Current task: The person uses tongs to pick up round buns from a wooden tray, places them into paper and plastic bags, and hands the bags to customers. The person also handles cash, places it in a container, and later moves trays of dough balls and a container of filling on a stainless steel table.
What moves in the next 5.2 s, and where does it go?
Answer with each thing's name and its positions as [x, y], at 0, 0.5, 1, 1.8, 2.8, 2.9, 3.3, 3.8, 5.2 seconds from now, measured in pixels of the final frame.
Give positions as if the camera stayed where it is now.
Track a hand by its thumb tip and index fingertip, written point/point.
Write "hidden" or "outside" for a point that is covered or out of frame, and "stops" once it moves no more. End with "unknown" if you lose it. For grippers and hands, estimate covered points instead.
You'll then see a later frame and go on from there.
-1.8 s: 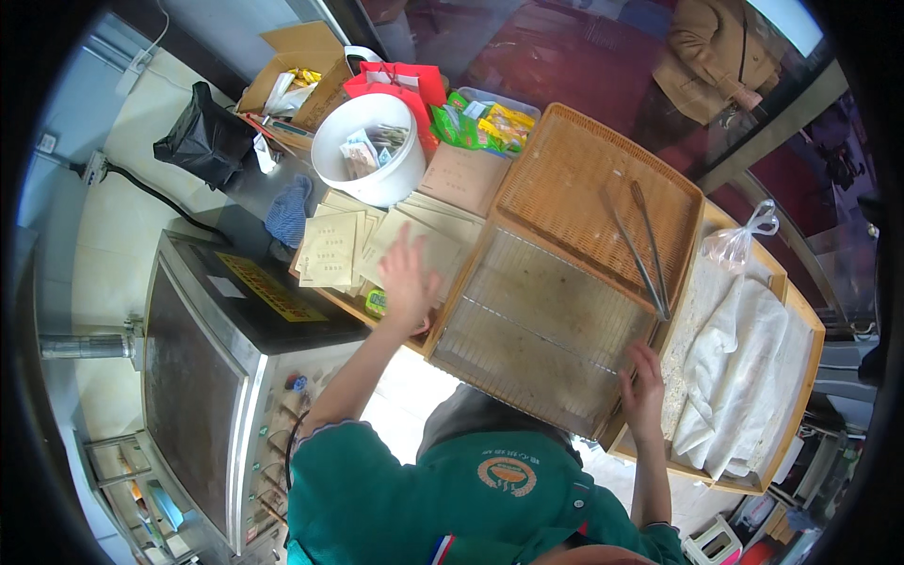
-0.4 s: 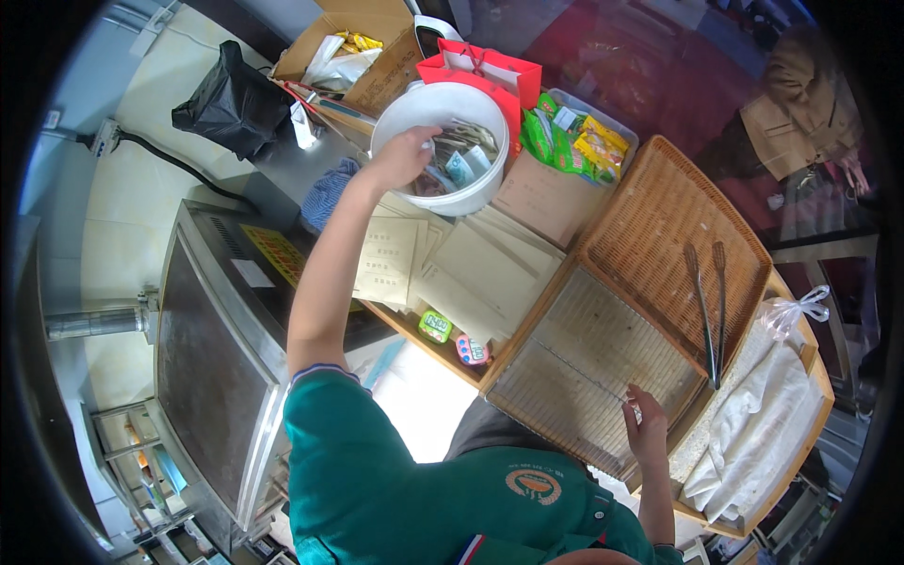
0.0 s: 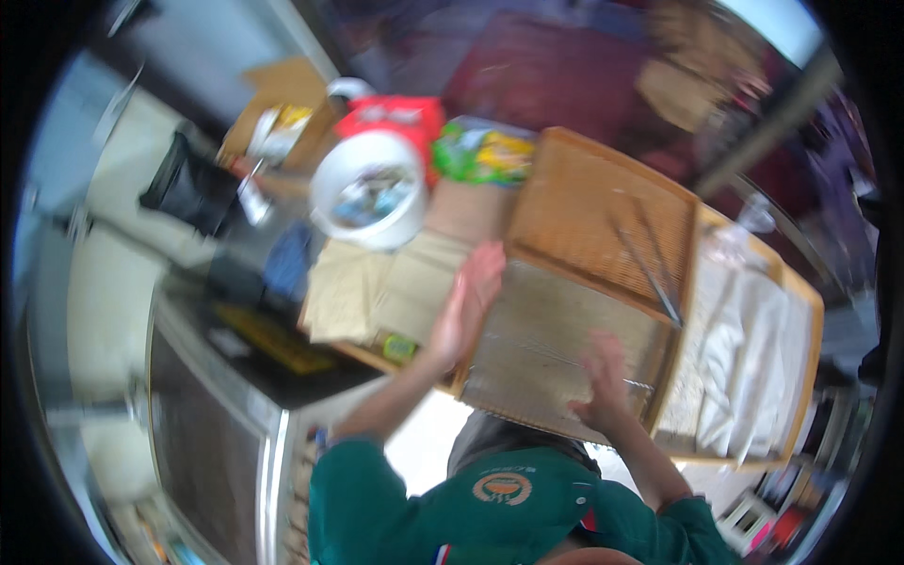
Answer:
left hand: [460, 276]/[487, 248] [567, 410]/[588, 380] [547, 448]/[549, 438] [440, 448]/[416, 450] [409, 358]/[392, 340] [398, 349]/[377, 333] [377, 326]/[355, 295] [391, 329]/[398, 298] [333, 289]/[306, 276]
right hand: [570, 391]/[575, 363] [664, 415]/[675, 400] [715, 430]/[733, 419] [726, 436]/[733, 429] [608, 443]/[606, 434] [597, 452]/[594, 444] [550, 476]/[546, 465] [542, 477]/[541, 466] [526, 478]/[521, 469]

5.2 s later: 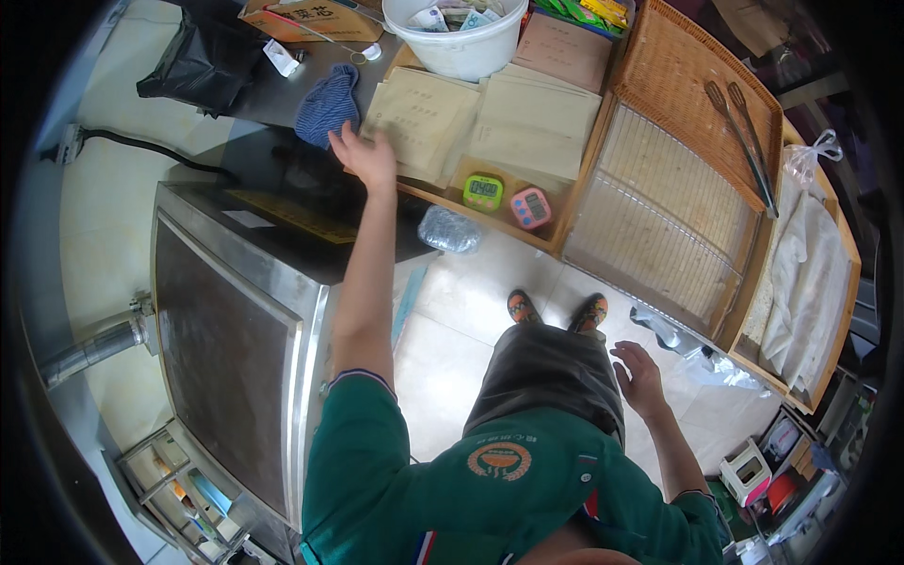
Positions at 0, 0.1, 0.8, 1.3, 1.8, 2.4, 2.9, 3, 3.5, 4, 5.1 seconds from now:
left hand: [390, 129]/[355, 116] [417, 135]/[381, 112] [396, 147]/[343, 158] [398, 135]/[348, 136] [417, 361]/[413, 358] [452, 473]/[456, 470] [466, 532]/[478, 515] [474, 532]/[460, 528] [416, 556]/[403, 559] outside outside
right hand: [619, 364]/[616, 353] [617, 364]/[615, 354] [610, 367]/[607, 357] [616, 385]/[615, 375] [643, 376]/[641, 368] [634, 409]/[634, 404] [501, 457]/[489, 448] [498, 460]/[491, 455] [420, 480]/[414, 477] [377, 555]/[377, 555] outside

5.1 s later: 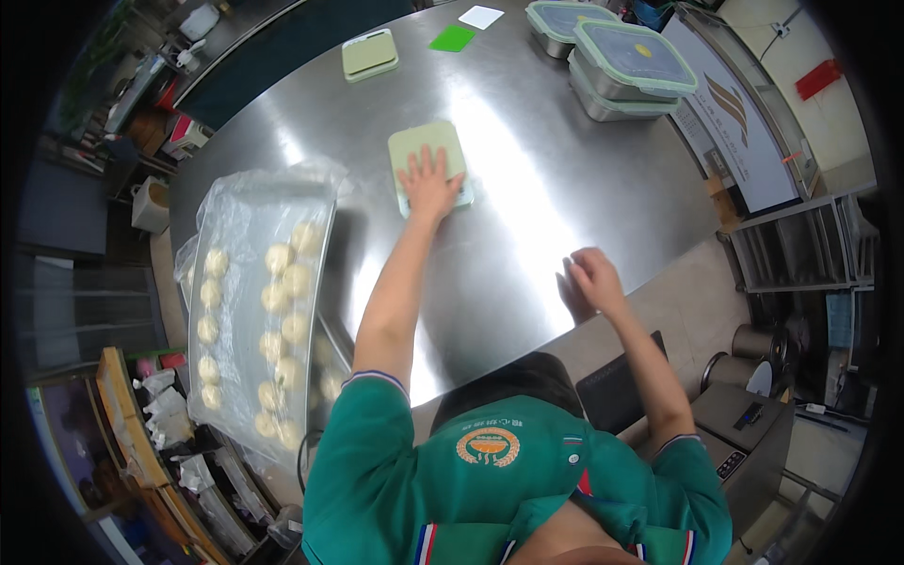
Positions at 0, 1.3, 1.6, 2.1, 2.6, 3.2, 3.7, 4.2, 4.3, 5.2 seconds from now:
pale green kitchen scale with white display panel: [429, 165] [365, 146] stops
steel container of dark filling: [626, 73] [534, 191] [520, 209] [520, 209] [525, 185] [526, 173] stops
clear lid with green rim: [636, 55] [533, 186] [518, 203] [548, 143] [618, 56] [617, 78] stops
metal tray with two rows of dough balls: [258, 311] [258, 311] [258, 311] [258, 311] [258, 311] [262, 309] [277, 316] [277, 323] [274, 338] [284, 360]
clear plastic cover sheet: [257, 304] [257, 304] [257, 304] [257, 304] [257, 304] [263, 305] [281, 310] [283, 315] [281, 331] [288, 353]
left hand: [464, 177]/[443, 148] [483, 251]/[484, 248] [466, 278]/[483, 287] [469, 166]/[471, 166] [488, 210]/[463, 203] [265, 420]/[247, 436] [261, 426]/[258, 421] [273, 442]/[269, 433] [300, 460]/[292, 450] [276, 456]/[277, 460]
right hand: [577, 264]/[579, 256] [564, 116]/[570, 134] [551, 127]/[552, 123] [607, 107]/[602, 110] [631, 79]/[628, 66] [521, 243]/[505, 226] [334, 258]/[338, 256] [328, 238]/[323, 241] [297, 234]/[294, 236] [388, 236]/[381, 225]

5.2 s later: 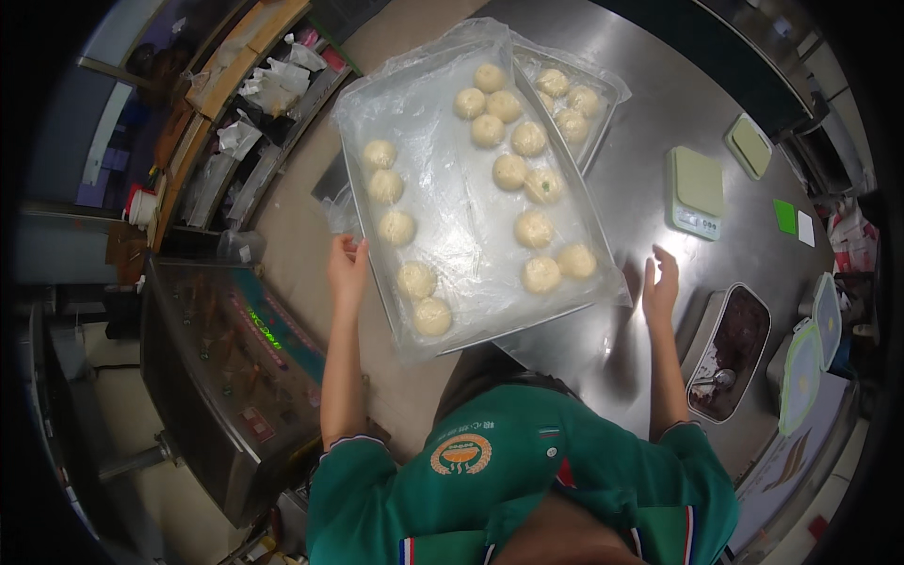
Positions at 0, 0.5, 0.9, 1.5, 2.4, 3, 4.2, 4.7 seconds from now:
metal tray with two rows of dough balls: [466, 195] [471, 184] [473, 156] [489, 148] [494, 142] [509, 130] stops
clear plastic cover sheet: [469, 192] [475, 181] [474, 156] [488, 149] [492, 142] [488, 145] [487, 98] [497, 136]
left hand: [363, 240]/[354, 239] [377, 217]/[372, 215] [433, 231]/[425, 218] [359, 217]/[328, 206] [353, 204]/[344, 196] [339, 188]/[337, 204] [324, 87]/[335, 85] [333, 187]/[340, 198]
right hand: [649, 259]/[651, 246] [563, 297]/[560, 286] [621, 177]/[615, 181] [639, 261]/[637, 254] [631, 195]/[614, 198] [673, 183]/[677, 190] [671, 59]/[662, 61] [650, 220]/[630, 214]

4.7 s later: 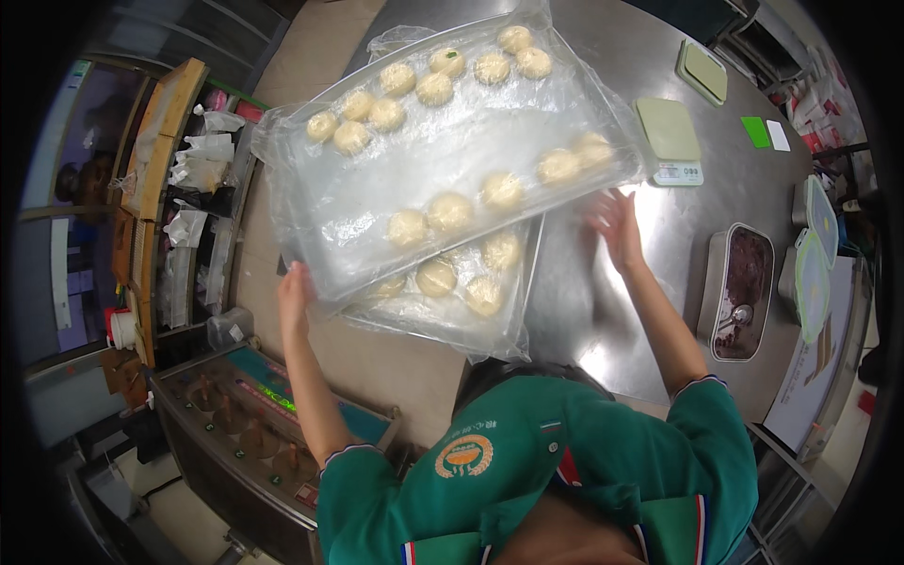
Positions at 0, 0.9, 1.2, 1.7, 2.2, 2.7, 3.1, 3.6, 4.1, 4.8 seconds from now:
clear plastic cover sheet: [446, 153] [626, 271] stops
empty metal tray with plastic liner: hidden hidden hidden [798, 521] [798, 521] [798, 521] [798, 521] [781, 519] [751, 488] [644, 507]
left hand: [296, 264]/[307, 272] [350, 216]/[314, 189] [508, 187]/[497, 146] [719, 437]/[738, 423] [745, 436]/[754, 425] [776, 482]/[782, 474] [766, 524]/[770, 513] [762, 525]/[766, 513] [718, 516]/[729, 494] [548, 544]/[542, 525]
right hand: [633, 191]/[608, 186] [584, 285]/[592, 267] [609, 348]/[617, 340] [651, 495]/[653, 491] [706, 521]/[711, 518] [765, 531]/[773, 534] [769, 532]/[774, 533] [758, 550]/[760, 547] [755, 506]/[754, 496] [715, 455]/[710, 433]

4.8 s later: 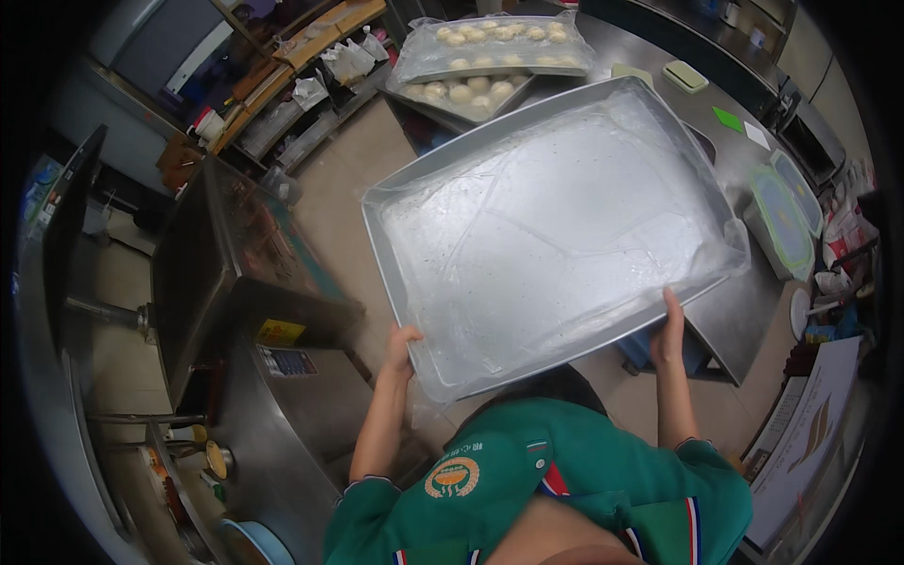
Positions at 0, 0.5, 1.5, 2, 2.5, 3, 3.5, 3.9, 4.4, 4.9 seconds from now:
pale green kitchen scale with white display panel: [631, 73] [631, 73] [631, 73] [627, 77] [683, 114] stops
metal tray with two rows of dough balls: [492, 47] [492, 47] [492, 47] [492, 47] [492, 47] [512, 15] [519, 87] [510, 129] [512, 139] [492, 109]
clear plastic cover sheet: [489, 45] [489, 45] [489, 45] [489, 45] [489, 45] [508, 7] [516, 85] [509, 132] [512, 144] [487, 103]
metal tray full of dough balls: [463, 95] [463, 82] [463, 60] [480, 44] stops
empty metal tray with plastic liner: [551, 237] [478, 95] [391, 8] [411, 6] outside outside outside [481, 17] [523, 43] [511, 33]
left hand: [418, 335]/[427, 310] [395, 205]/[403, 197] [337, 86]/[342, 86] [342, 76]/[349, 80] [365, 57]/[371, 58] [353, 50]/[360, 51] [366, 49]/[372, 50] [425, 22]/[436, 26] [446, 26]/[449, 26] [452, 59]/[455, 71]
right hand: [665, 295]/[659, 285] [576, 101]/[560, 111] [520, 84]/[522, 85] [586, 80]/[598, 68] [601, 81]/[614, 82] [555, 63]/[562, 64] [557, 162]/[559, 161] [552, 201]/[557, 200] [549, 207]/[556, 209] [562, 232]/[564, 231]

